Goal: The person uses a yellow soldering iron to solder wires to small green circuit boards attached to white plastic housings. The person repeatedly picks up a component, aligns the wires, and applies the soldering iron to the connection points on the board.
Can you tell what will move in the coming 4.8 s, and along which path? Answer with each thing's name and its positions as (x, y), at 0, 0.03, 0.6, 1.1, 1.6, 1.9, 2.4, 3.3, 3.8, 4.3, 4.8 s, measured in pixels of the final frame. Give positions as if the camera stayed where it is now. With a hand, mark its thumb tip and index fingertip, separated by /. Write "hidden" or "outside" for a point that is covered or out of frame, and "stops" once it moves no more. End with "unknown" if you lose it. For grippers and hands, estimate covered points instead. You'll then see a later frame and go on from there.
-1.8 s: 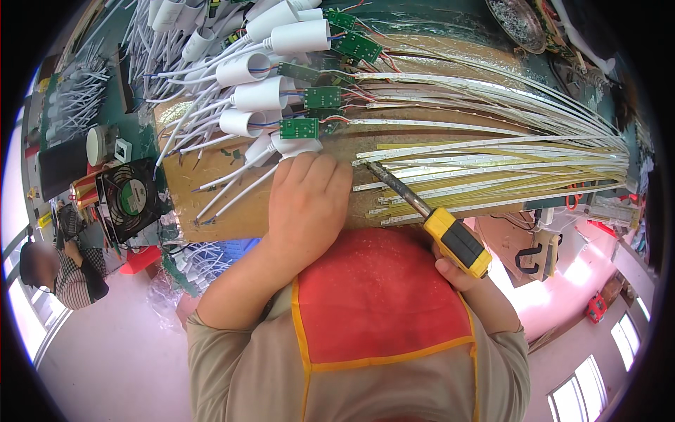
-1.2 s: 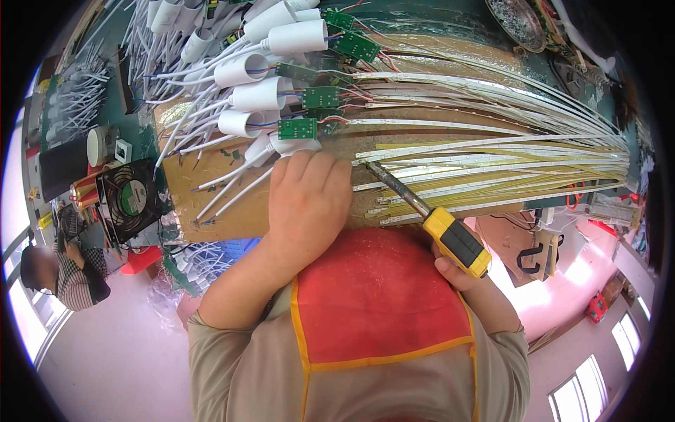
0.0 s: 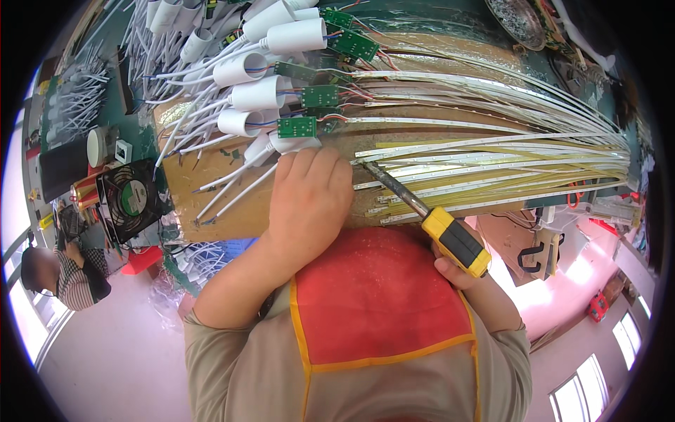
yellow soldering iron: (438, 223) (437, 222) (451, 230) (510, 203) (511, 202) (510, 202) (508, 203) (556, 226) (540, 219) (508, 218) (476, 223)
white housing with green circuit board: hidden hidden hidden hidden hidden hidden hidden (233, 57) (210, 51) stops
white housing with green circuit board: hidden hidden hidden hidden hidden hidden hidden hidden (133, 23) (276, 193) (258, 196)
right hand: (433, 264)/(435, 239) (432, 264)/(437, 241) (439, 268)/(444, 254) (483, 246)/(479, 218) (484, 246)/(483, 202) (484, 245)/(480, 219) (481, 243)/(479, 215) (526, 261)/(532, 200) (509, 259)/(512, 197) (480, 258)/(476, 234) (449, 258)/(453, 247)

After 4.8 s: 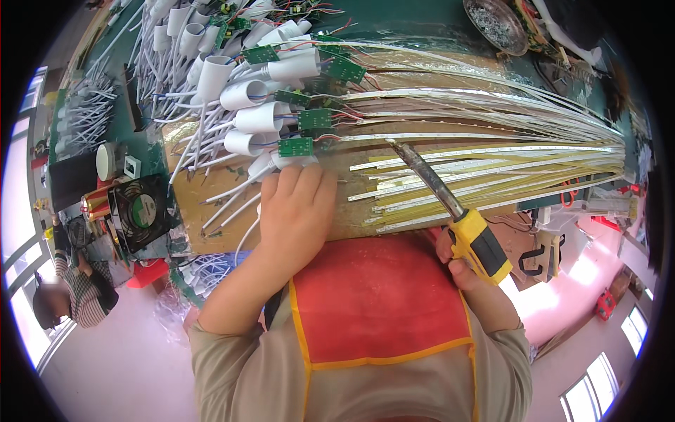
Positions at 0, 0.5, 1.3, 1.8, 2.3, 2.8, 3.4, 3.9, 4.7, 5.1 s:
yellow soldering iron: (468, 227) (446, 232) (434, 224) (433, 223) (440, 227) (439, 226) (438, 226) stops
left hand: (322, 195)/(331, 174) (334, 188)/(344, 173) stops
right hand: (444, 262)/(447, 251) (432, 270)/(435, 254) (429, 263)/(432, 252) (428, 261)/(434, 253) (432, 265)/(436, 254) (432, 265)/(435, 254) (432, 263)/(434, 249) (429, 262)/(435, 254) (429, 266)/(430, 246) (428, 266)/(430, 244)

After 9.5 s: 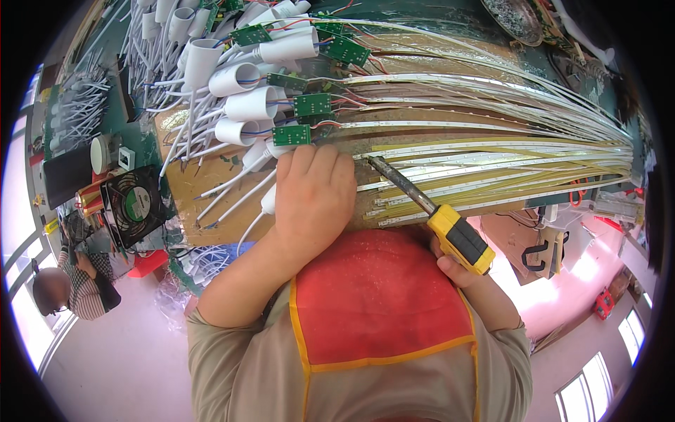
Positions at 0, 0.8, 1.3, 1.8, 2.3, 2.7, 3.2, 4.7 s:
yellow soldering iron: (444, 220) (463, 223) (489, 222) (546, 231) (551, 233) (565, 227) (561, 230) (530, 81)
bundle of LED strips with white housings attached: (443, 91) (443, 91) (443, 91) (443, 91) (443, 91) (443, 91) (485, 81) (522, 37)
left hand: (341, 173)/(347, 160) (343, 173)/(348, 160) (345, 173)/(348, 160) (335, 155)/(351, 139) (292, 46)/(329, 20) (461, 122)/(513, 62) (457, 86)/(461, 72) (510, 47)/(508, 20)
right hand: (435, 261)/(439, 250) (441, 262)/(447, 255) (467, 262)/(461, 233) (516, 281)/(521, 215) (523, 288)/(528, 216) (551, 270)/(549, 212) (559, 265)/(546, 223) (545, 91)/(534, 90)

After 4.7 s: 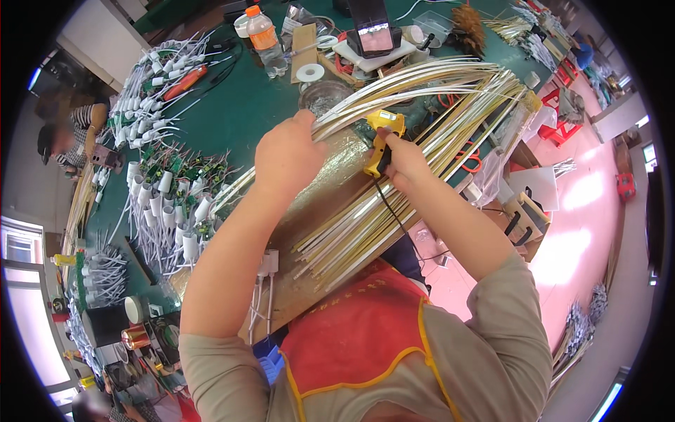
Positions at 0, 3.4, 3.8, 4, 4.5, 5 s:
yellow soldering iron: (384, 127) (375, 116) stops
bundle of LED strips with white housings attached: (322, 127) hidden (602, 316) (581, 332) (546, 329) (516, 301)
left hand: (315, 142)/(306, 127) (379, 54)/(367, 25) (252, 140)/(254, 122) (262, 144)/(265, 128) (359, 183)/(361, 161) (430, 259)/(441, 226)

